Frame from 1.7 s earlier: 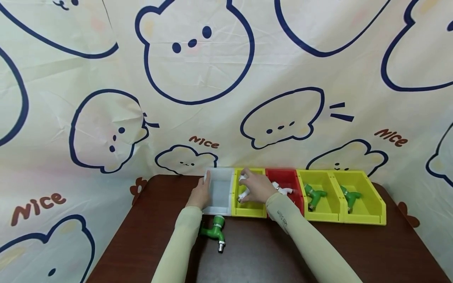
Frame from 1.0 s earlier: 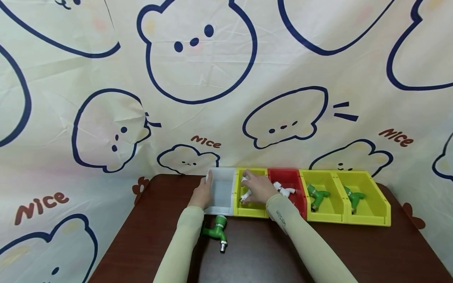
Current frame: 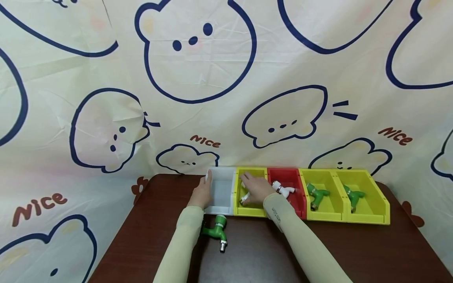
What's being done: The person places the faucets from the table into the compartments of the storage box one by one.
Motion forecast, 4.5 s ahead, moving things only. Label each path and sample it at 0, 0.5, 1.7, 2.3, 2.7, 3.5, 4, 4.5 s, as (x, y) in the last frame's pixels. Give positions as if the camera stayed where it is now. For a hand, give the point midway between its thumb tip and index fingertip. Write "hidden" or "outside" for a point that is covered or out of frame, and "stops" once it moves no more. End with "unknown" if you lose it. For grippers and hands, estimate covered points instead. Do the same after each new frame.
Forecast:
left hand: (206, 183) (206, 183) (205, 183) (206, 183) (205, 183) (208, 181) (217, 188) (219, 237)
right hand: (235, 191) (235, 192) (235, 193) (251, 184) (289, 172) (326, 179) stops

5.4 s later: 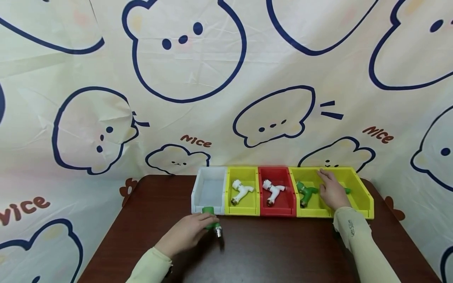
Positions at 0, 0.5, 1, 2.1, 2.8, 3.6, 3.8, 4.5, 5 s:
green plastic faucet: (210, 222) (209, 192) (211, 182) (210, 182) (209, 181) (213, 183) stops
left hand: (210, 227) (211, 194) (214, 181) stops

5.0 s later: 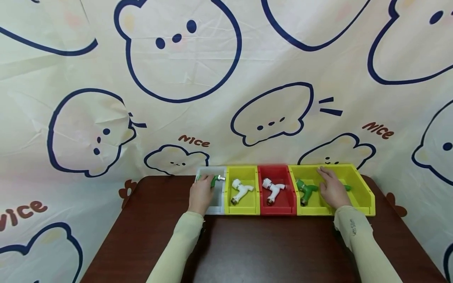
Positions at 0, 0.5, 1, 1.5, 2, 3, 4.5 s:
green plastic faucet: (212, 182) (212, 183) (212, 183) (214, 185) (216, 188) stops
left hand: (210, 182) (211, 182) (211, 183) (212, 185) (213, 187) (213, 191) (207, 182)

